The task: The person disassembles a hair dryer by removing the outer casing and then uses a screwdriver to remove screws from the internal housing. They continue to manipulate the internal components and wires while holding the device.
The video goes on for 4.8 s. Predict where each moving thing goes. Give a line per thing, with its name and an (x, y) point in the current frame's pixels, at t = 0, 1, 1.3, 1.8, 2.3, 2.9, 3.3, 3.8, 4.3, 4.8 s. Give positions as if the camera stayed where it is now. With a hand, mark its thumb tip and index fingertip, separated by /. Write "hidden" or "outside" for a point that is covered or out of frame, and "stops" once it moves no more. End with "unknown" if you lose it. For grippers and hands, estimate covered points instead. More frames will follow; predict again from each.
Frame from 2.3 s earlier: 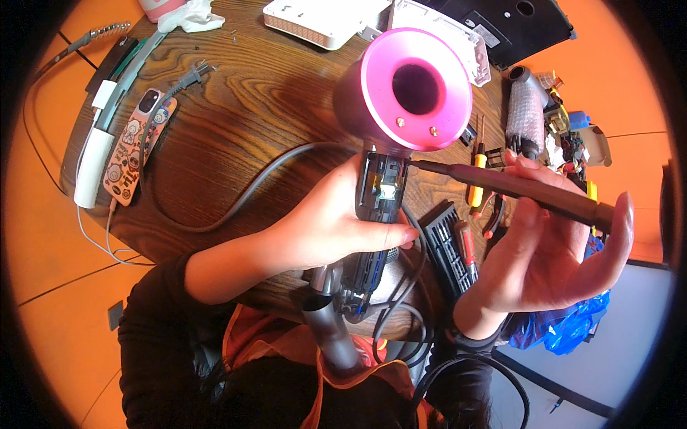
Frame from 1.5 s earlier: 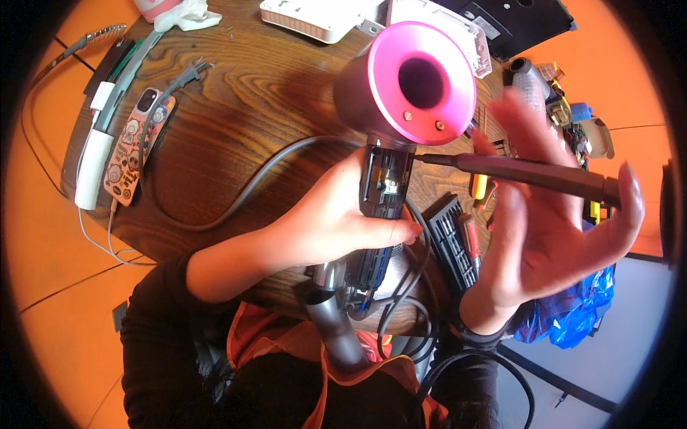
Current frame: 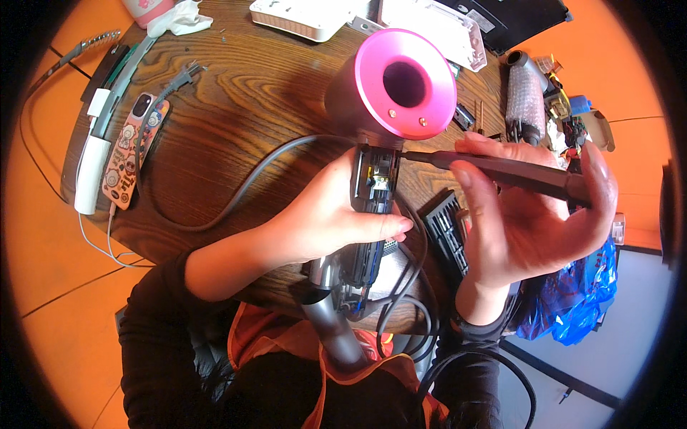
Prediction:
pink and grey hair dryer: (378, 167) (374, 161) (370, 162) (370, 163) (367, 163) (367, 160) (369, 161) (365, 157) (365, 158) (366, 152)
dark grey precision screwdriver: (502, 169) (500, 146) (510, 146) (482, 141) (492, 135) (488, 148) (493, 136) (494, 139) (497, 139) (536, 180)
left hand: (402, 229)/(399, 171) (400, 223)/(394, 166) (398, 223)/(390, 179) (395, 219)/(398, 194) (398, 216)/(387, 179) (395, 213)/(394, 191) (392, 215)/(389, 192) (392, 210)/(383, 194) (393, 210)/(381, 191) (398, 213)/(383, 182)
right hand: (476, 157)/(603, 112) (464, 161)/(580, 99) (457, 159)/(576, 104) (445, 160)/(517, 96) (453, 152)/(545, 102) (444, 156)/(532, 101) (455, 149)/(534, 98) (456, 149)/(535, 92) (461, 154)/(540, 92) (501, 173)/(597, 123)

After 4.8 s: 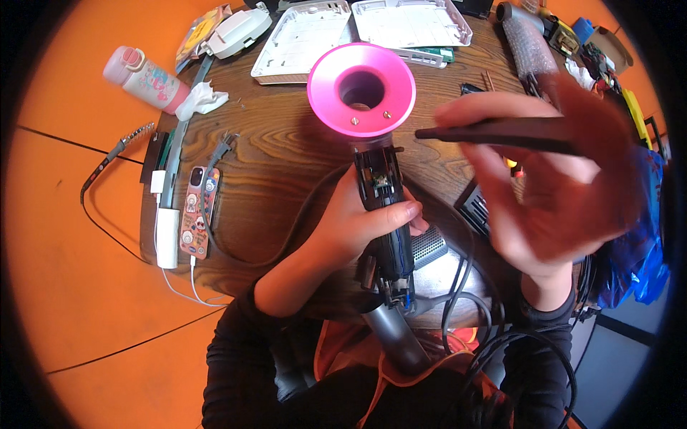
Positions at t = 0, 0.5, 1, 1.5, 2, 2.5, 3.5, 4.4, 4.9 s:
pink and grey hair dryer: (377, 165) (376, 164) (376, 164) (380, 165) (382, 166) (379, 164) (357, 157) (352, 157) (359, 157)
dark grey precision screwdriver: (502, 132) (491, 104) (479, 128) (457, 139) (439, 149) (464, 121) (451, 101) (444, 106) (482, 91)
left hand: (418, 209)/(404, 185) (415, 204)/(399, 179) (415, 203)/(403, 177) (419, 204)/(404, 170) (422, 204)/(406, 170) (417, 198)/(404, 170) (401, 190)/(391, 153) (395, 190)/(382, 161) (399, 189)/(387, 161)
right hand: (477, 140)/(525, 33) (464, 127)/(522, 6) (450, 145)/(539, 35) (452, 159)/(462, 89) (432, 157)/(440, 91) (416, 147)/(471, 43) (424, 144)/(430, 81) (405, 160)/(417, 98) (435, 124)/(447, 80)

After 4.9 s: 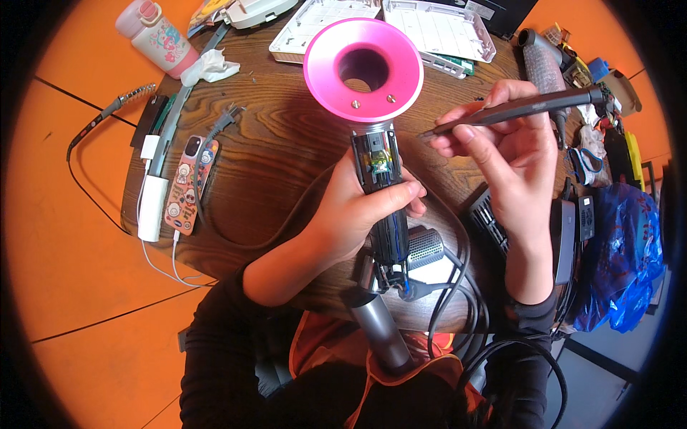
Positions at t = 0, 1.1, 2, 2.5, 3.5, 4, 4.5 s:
pink and grey hair dryer: (376, 150) (394, 161) (395, 162) (397, 162) (387, 152) (389, 157) (382, 151)
dark grey precision screwdriver: (513, 109) (505, 129) (499, 142) (496, 157) (580, 127) (549, 179) (533, 180)
left hand: (413, 188)/(402, 158) (425, 207)/(414, 157) (425, 209)/(414, 160) (428, 211)/(414, 161) (414, 187)/(410, 159) (410, 190)/(403, 172) (400, 174)/(390, 167)
right hand: (464, 131)/(482, 93) (433, 152)/(590, 117) (486, 140)/(579, 106) (475, 154)/(555, 109) (606, 133)/(641, 118) (572, 176)/(575, 154) (554, 175)/(555, 154)

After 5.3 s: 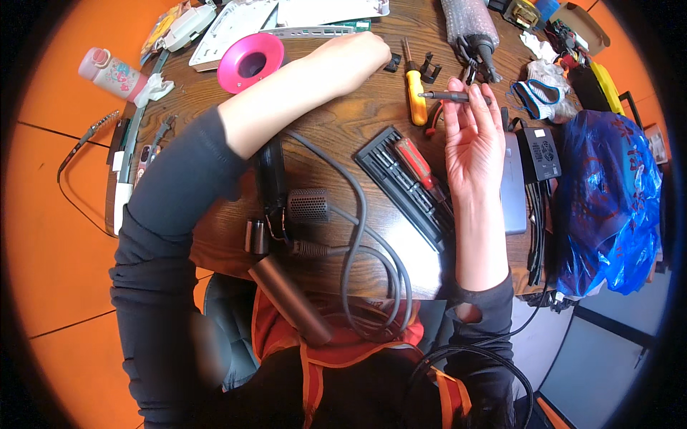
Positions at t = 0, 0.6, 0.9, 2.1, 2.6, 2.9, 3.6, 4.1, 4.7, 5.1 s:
pink and grey hair dryer: (268, 139) (268, 139) (268, 139) (268, 139) (268, 139) (268, 139) (268, 139) (286, 118) stops
dark grey precision screwdriver: (454, 97) (458, 96) (462, 104) (455, 158) (407, 193) (406, 188) (478, 126) (439, 73) (283, 42) (251, 72)
left hand: (368, 67)/(373, 66) (378, 62)/(371, 62) (362, 103)/(370, 104) (319, 127)/(326, 140) (313, 123)/(347, 121) (291, 107)/(348, 118) (250, 108)/(257, 152) (285, 130)/(296, 115) (293, 142)/(296, 112) (286, 140)/(298, 117)
right hand: (475, 92)/(486, 88) (478, 91)/(489, 86) (484, 95)/(498, 82) (493, 174)/(550, 149) (396, 243)/(474, 259) (409, 252)/(476, 247) (507, 143)/(536, 130) (464, 65)/(461, 54) (267, 5)/outside (237, 60)/(241, 27)

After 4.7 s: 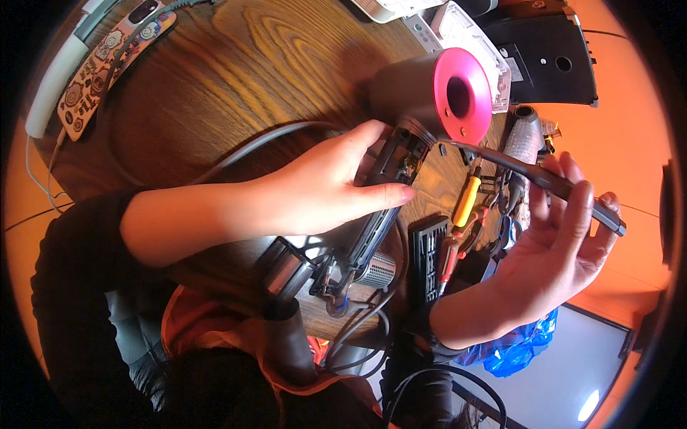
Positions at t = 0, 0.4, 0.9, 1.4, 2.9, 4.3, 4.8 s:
dark grey precision screwdriver: (539, 177) (515, 171) (510, 164) (511, 161) (510, 144) (512, 156) (512, 150)
left hand: (404, 196)/(402, 147) (411, 197)/(398, 151) (413, 201)/(402, 150) (398, 205)/(402, 140) stops
right hand: (588, 196)/(596, 179) (531, 156)/(569, 164) (518, 136)/(607, 154) (529, 142)/(615, 153) (495, 133)/(607, 139) (496, 134)/(613, 143) (486, 133)/(612, 133)

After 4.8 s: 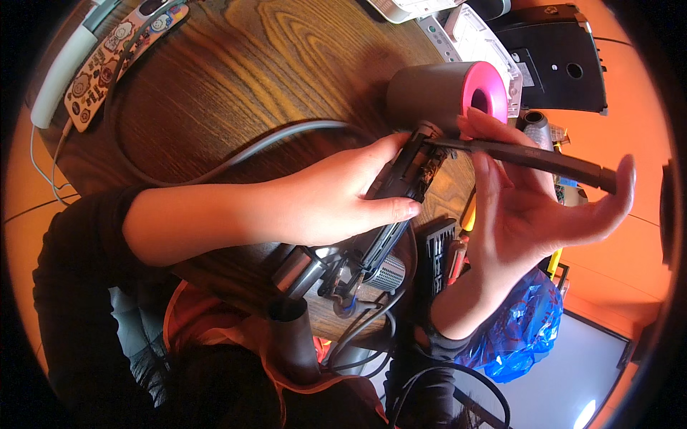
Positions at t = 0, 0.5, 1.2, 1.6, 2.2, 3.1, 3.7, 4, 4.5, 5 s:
dark grey precision screwdriver: (526, 157) (525, 150) (532, 161) hidden hidden (535, 160) (534, 163) (522, 155) (519, 175) (544, 176)
right hand: (501, 138)/(622, 144) (506, 141)/(622, 147) (525, 141)/(637, 161) unknown

